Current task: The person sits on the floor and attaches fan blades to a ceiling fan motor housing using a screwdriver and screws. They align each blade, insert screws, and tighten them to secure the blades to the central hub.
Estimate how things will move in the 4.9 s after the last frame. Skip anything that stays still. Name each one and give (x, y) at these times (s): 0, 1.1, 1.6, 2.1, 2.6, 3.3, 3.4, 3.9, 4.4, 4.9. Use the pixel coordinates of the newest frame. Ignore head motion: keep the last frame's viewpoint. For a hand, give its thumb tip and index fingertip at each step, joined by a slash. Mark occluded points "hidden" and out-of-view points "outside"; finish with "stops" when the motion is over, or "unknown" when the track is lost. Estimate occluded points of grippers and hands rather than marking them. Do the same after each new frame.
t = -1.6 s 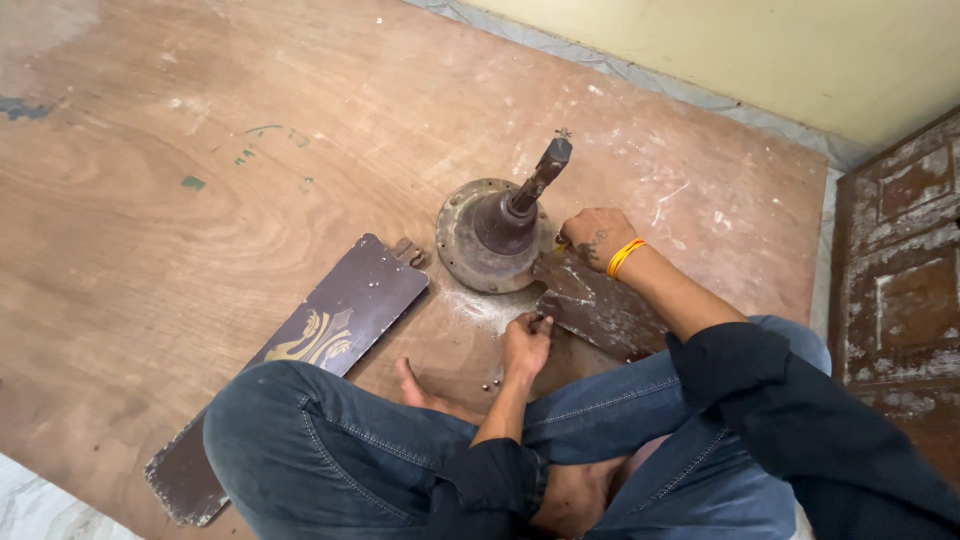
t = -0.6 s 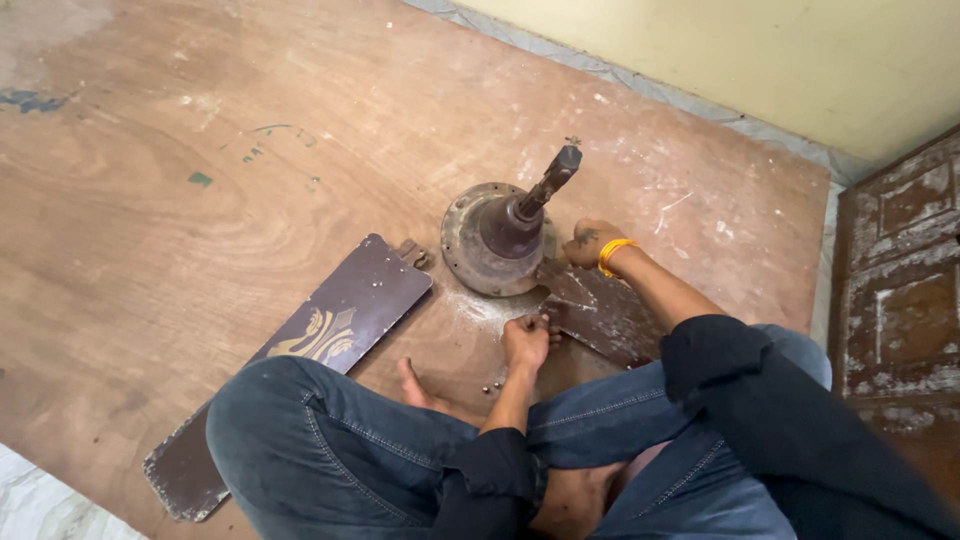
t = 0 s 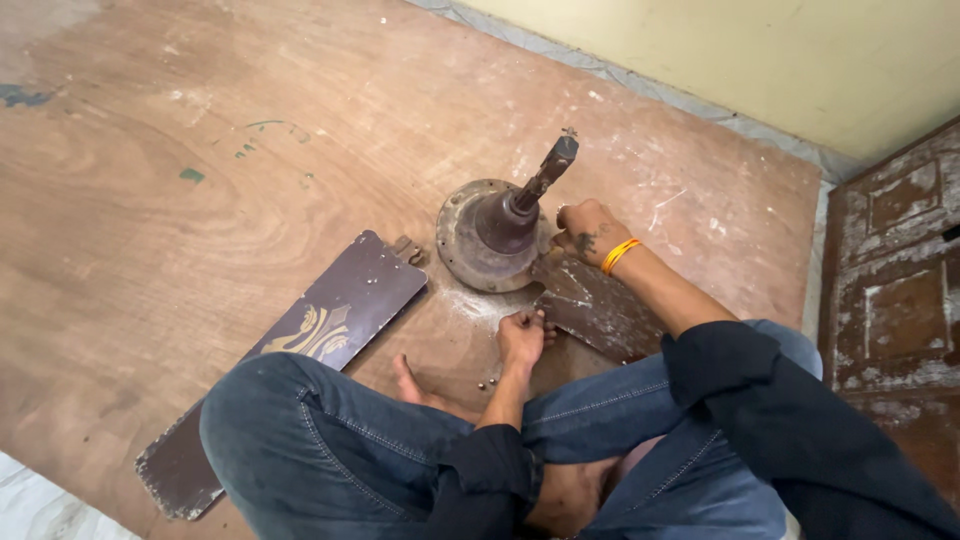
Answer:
yellow-handled screwdriver: (557, 249) (554, 246) (559, 237) (560, 234) (560, 230) (554, 231) (554, 232) (555, 234) (564, 245) (573, 256)
left hand: (541, 310)/(548, 321) (542, 307)/(547, 319) (552, 263)/(538, 242) (554, 258)/(551, 238) (559, 244)/(554, 232) (559, 250)/(555, 237) (551, 254)/(548, 237) (553, 251)/(552, 233) (547, 259)/(545, 242) (555, 317)/(548, 313)
right hand: (555, 242)/(566, 229) (552, 233)/(560, 218) (568, 237)/(558, 218) (563, 237)/(571, 228) (568, 237)/(556, 218) (561, 243)/(552, 226) (562, 235)/(556, 218) (563, 242)/(553, 221) (567, 239)/(553, 204) (588, 239)/(590, 233)

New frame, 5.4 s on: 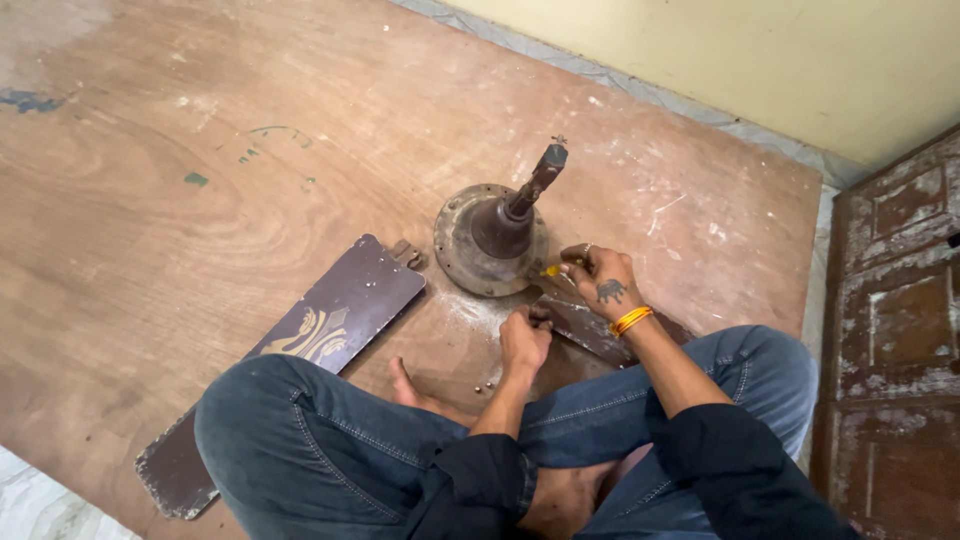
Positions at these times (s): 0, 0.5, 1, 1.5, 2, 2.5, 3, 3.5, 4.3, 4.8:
left hand: (546, 320)/(542, 315) (546, 321)/(542, 314) (546, 321)/(543, 314) (546, 320)/(543, 315) (548, 320)/(543, 314) (546, 320)/(541, 313) (544, 291)/(551, 259) (544, 289)/(550, 266) (477, 277)/(470, 289) (485, 281)/(489, 315)
right hand: (568, 265)/(567, 251) (569, 269)/(560, 251) (577, 265)/(567, 248) (572, 265)/(565, 248) (570, 266)/(562, 249) (563, 270)/(554, 254) (558, 273)/(564, 271) (556, 259)/(570, 270) (548, 288)/(551, 288) (541, 278)/(555, 278)

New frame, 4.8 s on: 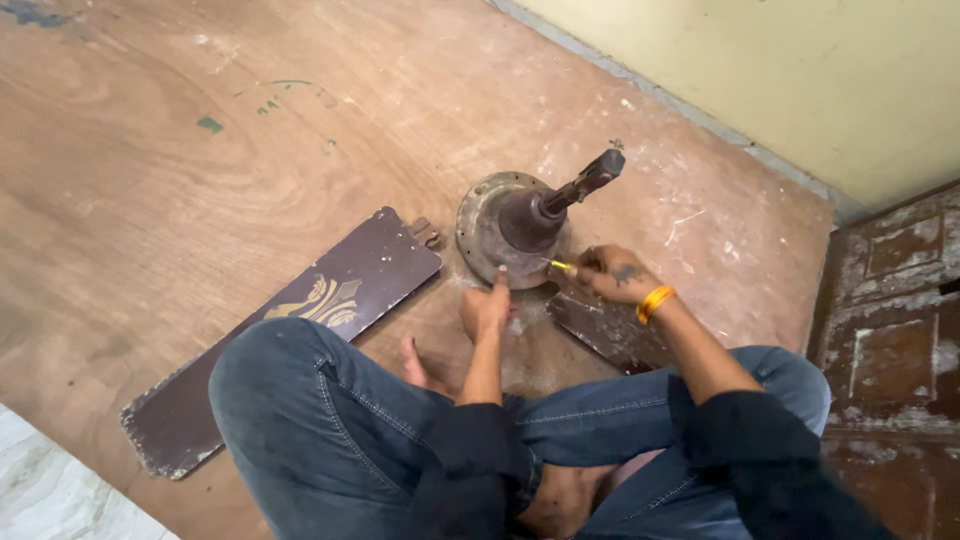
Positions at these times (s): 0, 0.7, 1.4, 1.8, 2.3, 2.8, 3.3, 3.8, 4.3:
yellow-handled screwdriver: (564, 267) (483, 282) (419, 276) (416, 283) (419, 282) (419, 284) (517, 293) (528, 306) (526, 306)
left hand: (506, 269)/(504, 303) (471, 226)/(477, 238) (422, 203)/(424, 224) (421, 209)/(423, 230) (422, 209)/(423, 233) (425, 212)/(425, 233) (564, 290)/(559, 269) (561, 297)/(563, 280) (564, 299)/(564, 289)
right hand: (569, 272)/(580, 274) (566, 260)/(564, 254) (568, 261)/(566, 246) (568, 263)/(569, 249) (566, 261)/(567, 253) (571, 267)/(568, 257) (575, 285)/(565, 278) (584, 294)/(578, 283) (580, 297)/(580, 281)

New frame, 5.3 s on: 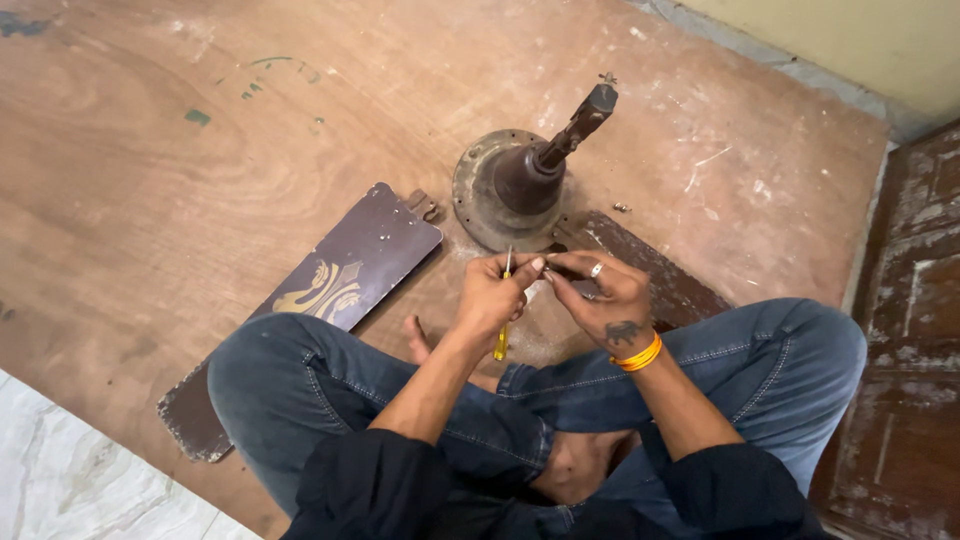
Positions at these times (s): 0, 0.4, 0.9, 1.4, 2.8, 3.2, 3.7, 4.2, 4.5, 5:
yellow-handled screwdriver: (504, 300) (504, 302) (470, 311) (465, 312) (586, 239) (583, 239) (579, 238) stops
small metal screw: (545, 267) (546, 273) (543, 300) (545, 311) stops
left hand: (540, 262)/(544, 267) (541, 269)/(547, 268) (485, 243)/(489, 232) (479, 238)/(484, 230) (527, 280)/(531, 281) (529, 279)/(531, 282) (531, 278)/(533, 281) (485, 231)/(479, 240) stops
right hand: (554, 276)/(556, 256) (552, 281)/(554, 262) (545, 307)/(548, 306) (557, 283)/(562, 270) (592, 243)/(593, 228) (590, 244)/(593, 230) (584, 235)/(603, 246) (577, 232)/(589, 247) (579, 237)/(590, 234) (581, 222)/(600, 236)

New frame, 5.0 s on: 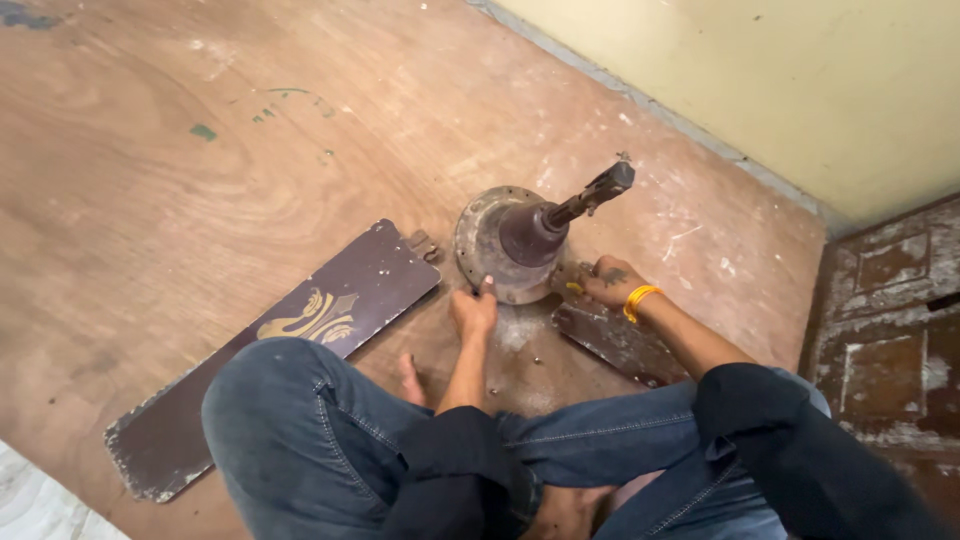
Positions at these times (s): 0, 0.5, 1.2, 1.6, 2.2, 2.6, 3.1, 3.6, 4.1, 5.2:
yellow-handled screwdriver: (574, 285) (571, 279) (565, 269) (572, 269) (566, 277) (575, 273) (585, 271) (529, 306) (462, 299) (516, 319)
left hand: (489, 278)/(474, 289) (489, 279)/(478, 287) (490, 277)/(478, 290) (490, 278)/(478, 287) (489, 277)/(478, 290) (489, 277)/(478, 283) (487, 278)/(484, 302) (527, 286)/(542, 309) (482, 298)/(486, 302) (524, 322)/(510, 328)
right hand: (577, 276)/(593, 290) (568, 286)/(579, 289) (569, 285)/(575, 277) (571, 275)/(577, 261) (573, 274)/(579, 256) (571, 280)/(578, 264) (596, 278)/(587, 256) (550, 317)/(551, 307) (564, 270)/(567, 265) (565, 272)/(566, 258)

